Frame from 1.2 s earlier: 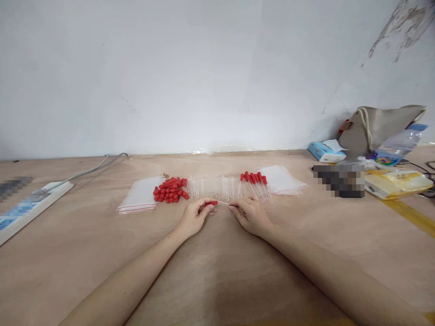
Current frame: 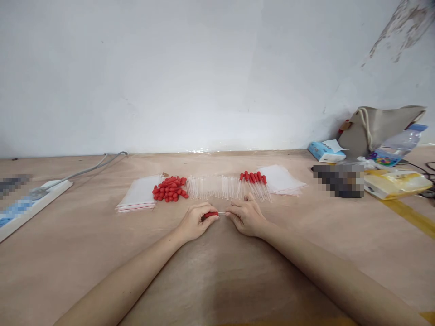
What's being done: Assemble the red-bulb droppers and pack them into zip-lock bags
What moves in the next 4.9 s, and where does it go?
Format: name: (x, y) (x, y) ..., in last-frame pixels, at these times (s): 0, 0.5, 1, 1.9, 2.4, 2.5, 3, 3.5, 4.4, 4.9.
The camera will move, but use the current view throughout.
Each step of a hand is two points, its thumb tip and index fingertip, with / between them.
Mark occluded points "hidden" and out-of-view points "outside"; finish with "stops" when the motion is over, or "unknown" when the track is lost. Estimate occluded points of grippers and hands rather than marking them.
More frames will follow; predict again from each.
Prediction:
red rubber bulb: (211, 215) (219, 201) (264, 181) hidden hidden hidden hidden hidden hidden hidden
clear glass dropper tube: (225, 213) (231, 206) hidden hidden hidden hidden hidden hidden hidden hidden
red rubber bulb: hidden hidden hidden hidden hidden hidden hidden (212, 201) (213, 212) (212, 213)
clear glass dropper tube: hidden hidden hidden hidden (238, 188) (237, 191) (236, 192) (229, 199) (226, 210) (226, 212)
left hand: (218, 215)/(220, 217) (214, 211)/(216, 200) (213, 212)/(216, 205) (197, 197)/(195, 196) (187, 191)/(185, 191) (187, 191)/(185, 191) (184, 190)/(184, 190) (213, 207)/(215, 199) (217, 213)/(220, 214) (219, 214)/(221, 215)
right hand: (228, 212)/(229, 216) (235, 205)/(237, 208) (260, 182)/(260, 182) (243, 178)/(245, 185) (246, 193)/(245, 196) (244, 197)/(243, 199) (245, 198)/(239, 193) (237, 203)/(234, 204) (234, 210)/(229, 212) (232, 211)/(229, 213)

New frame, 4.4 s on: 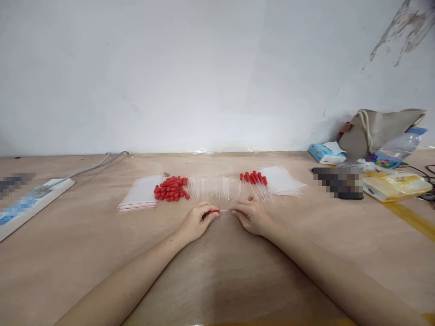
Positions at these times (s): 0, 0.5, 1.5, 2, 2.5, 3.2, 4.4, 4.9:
red rubber bulb: (213, 212) (213, 213) (250, 181) hidden hidden hidden hidden hidden
clear glass dropper tube: hidden hidden hidden hidden hidden (236, 200) (230, 212) (230, 213)
left hand: (218, 212)/(221, 214) (219, 214)/(222, 215) (216, 213)/(217, 207) (216, 213)/(218, 210) (194, 197)/(187, 194) (214, 212)/(220, 210) (220, 213)/(224, 213) (221, 216)/(223, 217)
right hand: (234, 210)/(229, 212) (232, 211)/(229, 213) (248, 182)/(250, 187) (241, 177)/(245, 185) unknown

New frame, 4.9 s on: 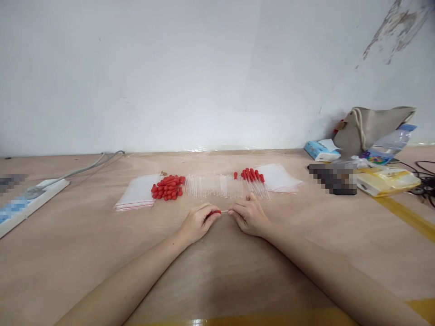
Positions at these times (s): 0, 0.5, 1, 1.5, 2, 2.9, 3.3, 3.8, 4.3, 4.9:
red rubber bulb: (215, 212) (236, 178) (262, 179) hidden hidden hidden hidden hidden hidden hidden
clear glass dropper tube: (227, 211) (246, 185) hidden hidden hidden hidden hidden hidden hidden hidden
red rubber bulb: hidden hidden hidden hidden hidden (165, 180) (212, 204) (211, 205) (213, 211) (213, 214)
clear glass dropper tube: hidden hidden hidden hidden hidden (240, 189) (232, 200) (226, 204) (226, 209) (225, 212)
left hand: (219, 214)/(221, 214) (209, 208)/(212, 198) (210, 209)/(214, 209) (209, 208)/(212, 206) (176, 185)/(171, 181) (174, 177)/(173, 174) (214, 208)/(209, 209) (216, 209)/(217, 204) (217, 212)/(220, 213) (219, 215)/(221, 217)
right hand: (231, 210)/(229, 212) (249, 189)/(247, 190) (265, 183)/(263, 181) (244, 184)/(246, 189) (242, 184)/(244, 187) (245, 196)/(241, 191) (239, 203)/(236, 202) (233, 207)/(229, 206) (232, 208)/(228, 209) (230, 211)/(227, 212)

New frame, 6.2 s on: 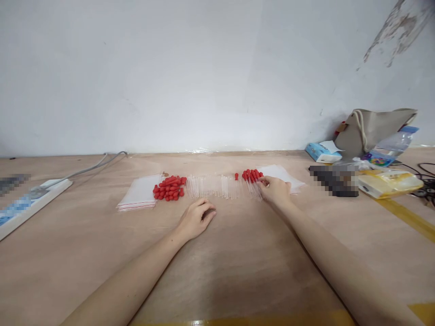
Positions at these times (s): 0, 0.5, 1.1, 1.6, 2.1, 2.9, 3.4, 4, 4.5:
red rubber bulb: hidden hidden hidden (167, 174) (208, 196) (211, 207) (213, 211) (211, 214) (239, 177)
clear glass dropper tube: hidden hidden (229, 197) (227, 200) (228, 201) (225, 207) (225, 209) (224, 213) (248, 186)
left hand: (214, 212)/(217, 211) (214, 210)/(215, 209) (170, 177)/(173, 175) (171, 176)/(171, 175) (211, 200)/(204, 200) (216, 209)/(218, 207) (218, 213)/(219, 214) (218, 215)/(218, 215) (213, 211)/(215, 206)
right hand: (260, 182)/(259, 181) (243, 184)/(245, 189) (237, 200)/(237, 202) (237, 204)/(230, 201) (237, 204)/(234, 204) (236, 207)/(231, 209) (238, 208)/(229, 209) (230, 211)/(227, 214) (247, 186)/(247, 193)

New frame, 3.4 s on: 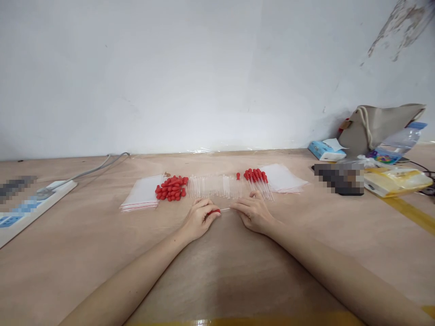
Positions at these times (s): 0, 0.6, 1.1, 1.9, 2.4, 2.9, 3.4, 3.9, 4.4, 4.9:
red rubber bulb: (215, 211) (213, 213) (240, 177) (242, 177) hidden hidden hidden hidden hidden hidden
clear glass dropper tube: (227, 209) (226, 213) (250, 185) hidden hidden hidden hidden hidden hidden hidden
red rubber bulb: hidden hidden hidden hidden hidden hidden (176, 172) (217, 202) stops
left hand: (220, 213)/(221, 214) (220, 215)/(220, 215) (215, 211)/(216, 206) (216, 211)/(217, 209) (196, 192)/(195, 193) (175, 181)/(179, 179) (177, 175)/(177, 172) (220, 207)/(215, 207) (217, 206)/(220, 200) (214, 204)/(220, 202)
right hand: (240, 207)/(230, 209) (232, 211)/(229, 213) (248, 185)/(249, 192) (243, 186)/(246, 190) (244, 187)/(245, 190) (239, 204)/(238, 204) (239, 204)/(233, 198) (238, 206)/(234, 206) stops

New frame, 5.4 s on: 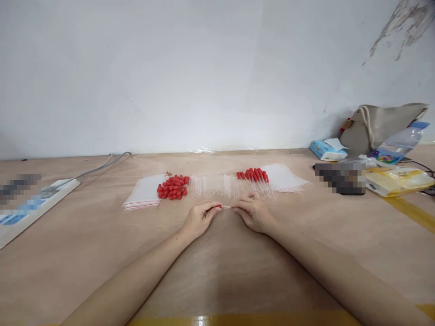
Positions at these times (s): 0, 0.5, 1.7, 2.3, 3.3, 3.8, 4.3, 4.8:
red rubber bulb: (217, 206) (217, 212) (248, 177) hidden hidden hidden hidden hidden
red rubber bulb: hidden hidden hidden hidden hidden (201, 185) (209, 208) (215, 205)
clear glass dropper tube: hidden hidden hidden hidden (239, 194) (239, 193) (239, 196) (230, 205)
left hand: (219, 208)/(223, 206) (223, 214)/(223, 214) (213, 207)/(213, 192) (213, 207)/(215, 197) (190, 182)/(185, 183) (197, 190)/(196, 191) (218, 211)/(220, 208) (216, 208)/(211, 208)
right hand: (237, 208)/(231, 209) (236, 208)/(234, 211) (249, 180)/(250, 181) (240, 184)/(243, 189) (245, 200)/(248, 203) (244, 200)/(247, 203) (244, 200)/(247, 204) (239, 207)/(236, 208)

